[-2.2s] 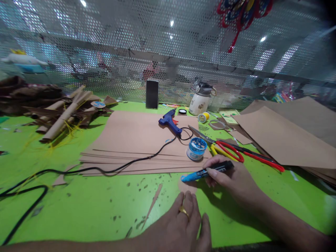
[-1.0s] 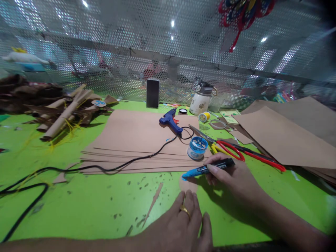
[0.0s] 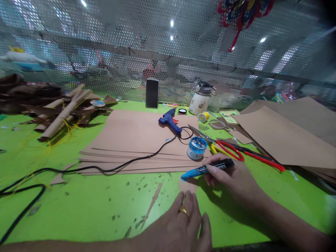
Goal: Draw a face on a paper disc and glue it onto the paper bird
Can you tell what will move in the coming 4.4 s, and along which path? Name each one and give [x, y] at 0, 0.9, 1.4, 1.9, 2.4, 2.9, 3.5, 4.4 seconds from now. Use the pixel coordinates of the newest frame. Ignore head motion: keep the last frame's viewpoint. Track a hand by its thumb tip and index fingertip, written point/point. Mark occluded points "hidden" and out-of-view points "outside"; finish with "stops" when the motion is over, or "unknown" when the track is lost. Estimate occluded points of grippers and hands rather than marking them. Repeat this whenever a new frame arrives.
black marker with blue tip: [207, 169] [212, 164] [211, 166] [208, 169] [214, 165] stops
left hand: [201, 236]/[206, 218] [205, 239]/[206, 218] [200, 232]/[205, 216] [199, 228]/[204, 217] [199, 230]/[205, 218] [196, 234]/[205, 218] [197, 234]/[205, 219] [197, 245]/[208, 218]
right hand: [205, 167]/[204, 168] [210, 161]/[209, 165] [209, 163]/[209, 167] [206, 167]/[205, 168] [211, 161]/[211, 165] [217, 156]/[216, 163] [214, 159]/[212, 160] [214, 160]/[214, 161]

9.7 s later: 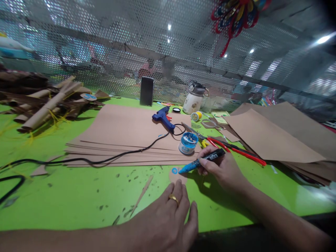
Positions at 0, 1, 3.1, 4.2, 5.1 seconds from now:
black marker with blue tip: [202, 161] [203, 159] [212, 123] [207, 157] [201, 158]
left hand: [184, 229]/[194, 206] [185, 226]/[195, 206] [182, 208]/[190, 202] [182, 217]/[193, 206] [181, 221]/[193, 208]
right hand: [198, 161]/[199, 160] [198, 157]/[200, 159] [213, 116]/[210, 124] [203, 155]/[202, 157] [199, 157]/[198, 158]

